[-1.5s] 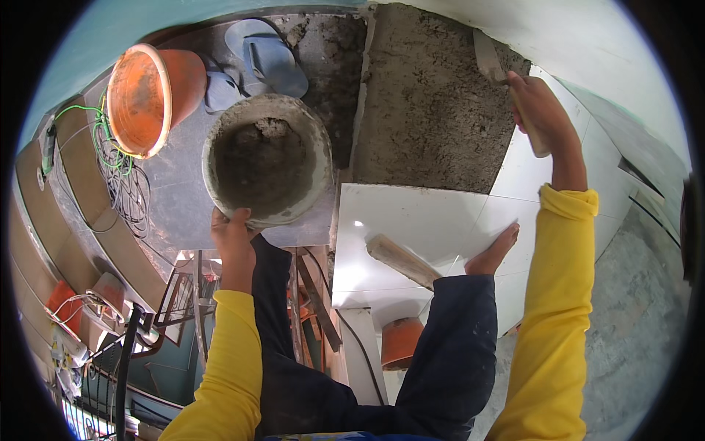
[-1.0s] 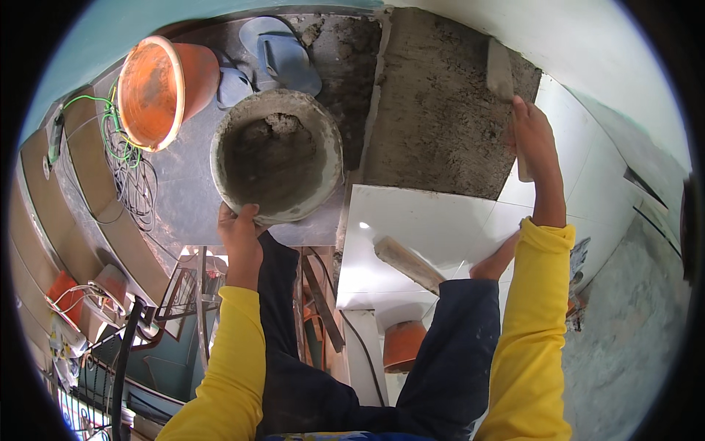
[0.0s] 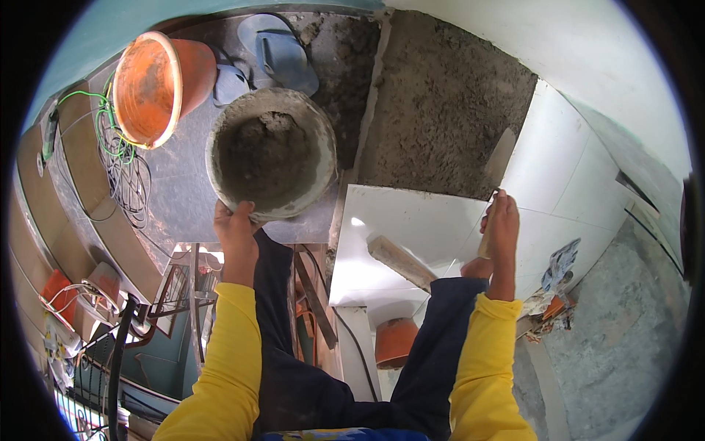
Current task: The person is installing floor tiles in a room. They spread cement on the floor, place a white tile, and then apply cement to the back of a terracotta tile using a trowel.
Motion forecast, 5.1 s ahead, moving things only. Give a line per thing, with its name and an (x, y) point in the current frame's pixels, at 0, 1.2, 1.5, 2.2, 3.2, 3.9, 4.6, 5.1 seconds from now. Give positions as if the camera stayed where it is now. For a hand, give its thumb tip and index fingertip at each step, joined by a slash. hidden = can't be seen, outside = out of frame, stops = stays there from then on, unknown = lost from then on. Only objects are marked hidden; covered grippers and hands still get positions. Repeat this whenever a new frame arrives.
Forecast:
grey cement bucket: (271, 154) (273, 154) (271, 156) (260, 159) (227, 178) (188, 223) (506, 199) (597, 204)
trowel with wooden handle: (495, 187) (454, 166) (446, 149) (402, 174) (243, 194) (210, 216) (518, 238) (598, 229)
left hand: (248, 203)/(241, 189) (247, 203)/(239, 190) (248, 203)/(240, 190) (247, 205)/(240, 192) (218, 227)/(211, 214) (185, 271)/(175, 257) (417, 240)/(413, 190) (584, 195)/(583, 175)
right hand: (505, 190)/(491, 201) (456, 180)/(467, 175) (445, 160)/(458, 156) (389, 186)/(403, 182) (309, 228)/(310, 213) (471, 356)/(470, 355) (466, 362)/(473, 355) (498, 373)/(493, 363)

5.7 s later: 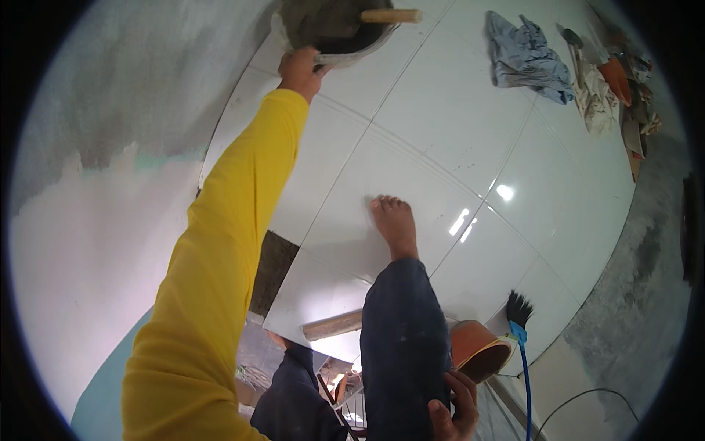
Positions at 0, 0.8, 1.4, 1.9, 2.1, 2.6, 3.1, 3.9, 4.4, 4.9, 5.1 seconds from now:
left hand: (327, 63)/(316, 50) (282, 413)/(283, 410) (281, 386)/(269, 377) (288, 253)/(282, 243) (287, 252)/(280, 242) (281, 245)/(275, 241) (216, 200)/(207, 193) (215, 204)/(208, 196) (205, 210)/(199, 205) (268, 384)/(254, 368) (303, 417)/(294, 405)
right hand: (433, 399)/(448, 374) (401, 390)/(422, 373) (395, 389)/(413, 375) (413, 392)/(429, 377) (420, 393)/(434, 377) (418, 390)/(425, 375) (414, 393)/(421, 377) (396, 407)/(411, 385) (415, 393)/(423, 376) (402, 395)/(419, 374) (399, 396)/(424, 373)

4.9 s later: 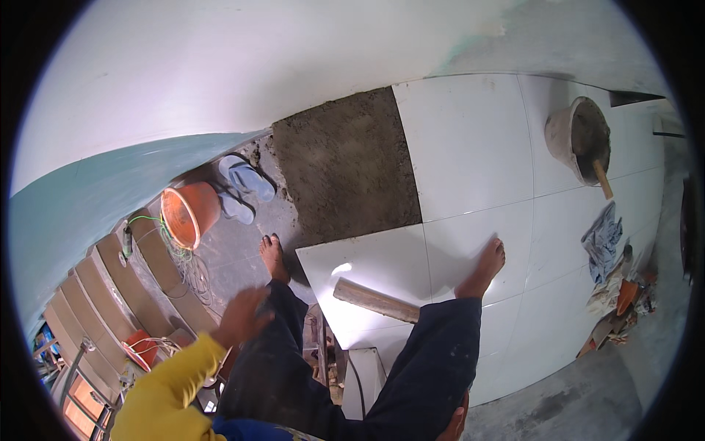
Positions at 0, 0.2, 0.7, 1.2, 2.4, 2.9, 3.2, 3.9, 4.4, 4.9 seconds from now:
white tile with terracotta back: (641, 105) (641, 105) (641, 105) (641, 105) (641, 105) (648, 100) (648, 105) (683, 190) (621, 126) (392, 192)
left hand: (271, 318)/(266, 291) (275, 368)/(269, 349) (268, 344)/(260, 328) (265, 317)/(262, 301) (654, 110)/(648, 97) (650, 87)/(645, 79) (656, 96)/(650, 84) unknown
right hand: (453, 395)/(460, 383) (453, 395)/(464, 384) (478, 388)/(483, 376) (506, 381)/(504, 371) (583, 190)/(591, 201) (582, 184)/(587, 198) (582, 183)/(586, 198) (586, 190)/(590, 202) (612, 209)/(600, 174) (493, 188)/(477, 181)

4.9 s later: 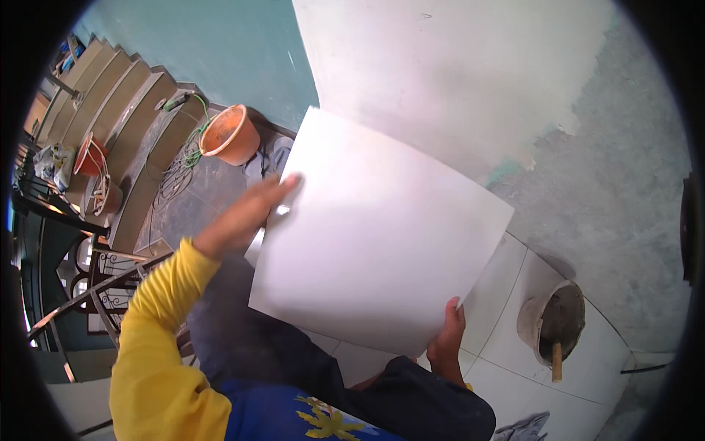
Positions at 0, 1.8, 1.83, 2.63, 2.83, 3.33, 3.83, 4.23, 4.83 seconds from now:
white tile with terracotta back: (377, 234) (352, 214) (352, 214) (354, 215) (352, 214) stops
left hand: (294, 183)/(301, 190) (307, 160)/(304, 169) (307, 159)/(303, 168) (305, 158)/(300, 166) (303, 158)/(299, 166) (307, 159)/(305, 169) (303, 164)/(300, 175) (273, 209)/(272, 214) (270, 223)/(268, 222)
right hand: (455, 297)/(443, 289) (400, 248)/(409, 256) (400, 246)/(408, 255) (399, 244)/(407, 253) (398, 244)/(406, 252) (399, 246)/(407, 254) (404, 244)/(411, 255) stops

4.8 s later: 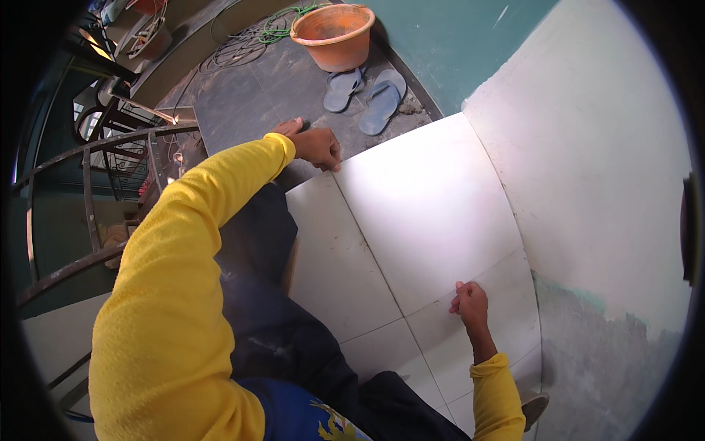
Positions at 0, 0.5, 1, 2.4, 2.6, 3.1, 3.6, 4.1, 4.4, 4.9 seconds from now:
white tile with terracotta back: (432, 209) (426, 209) (436, 218) (425, 207) (425, 207) (420, 197) (427, 208) stops
left hand: (336, 170)/(333, 166) (329, 175)/(331, 167) (334, 179)/(336, 179) (336, 147)/(329, 151) (358, 125)/(349, 132) (373, 116)/(361, 124) (393, 130)/(379, 138) stops
right hand: (459, 282)/(458, 293) (459, 282)/(458, 294) (467, 293)/(467, 305) (449, 312)/(451, 316) (439, 320)/(438, 325) (430, 290)/(427, 292) (433, 293)/(428, 297) (433, 291)/(429, 297) (437, 292)/(432, 297) (438, 294)/(434, 299)

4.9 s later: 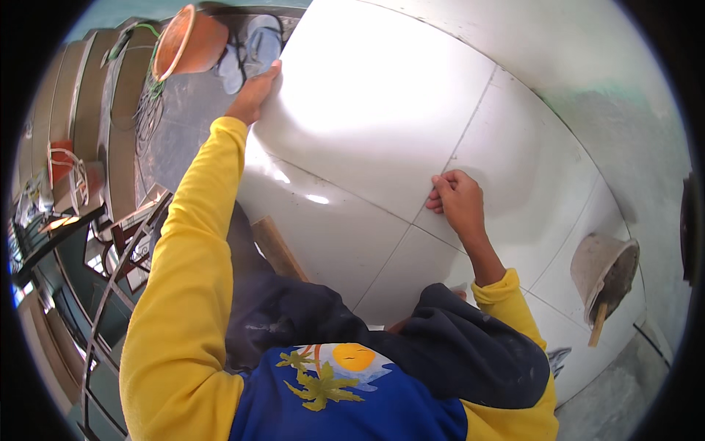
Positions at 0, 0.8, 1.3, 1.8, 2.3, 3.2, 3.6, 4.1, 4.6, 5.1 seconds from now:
white tile with terracotta back: (369, 105) (356, 105) (578, 191) (659, 305) (638, 381) (600, 295) (592, 293) (577, 281) (576, 277) (586, 291)
left hand: (278, 62)/(283, 77) (236, 81)/(251, 79) (407, 81)/(425, 63) (639, 233)/(625, 224) (641, 377)/(637, 375) (597, 274)/(593, 285) (561, 249)/(564, 271) (574, 256)/(564, 257) (587, 267)/(582, 259) (578, 270)/(574, 272)
right hand: (437, 178)/(437, 185) (416, 191)/(422, 195) (560, 335)/(566, 300) outside unknown

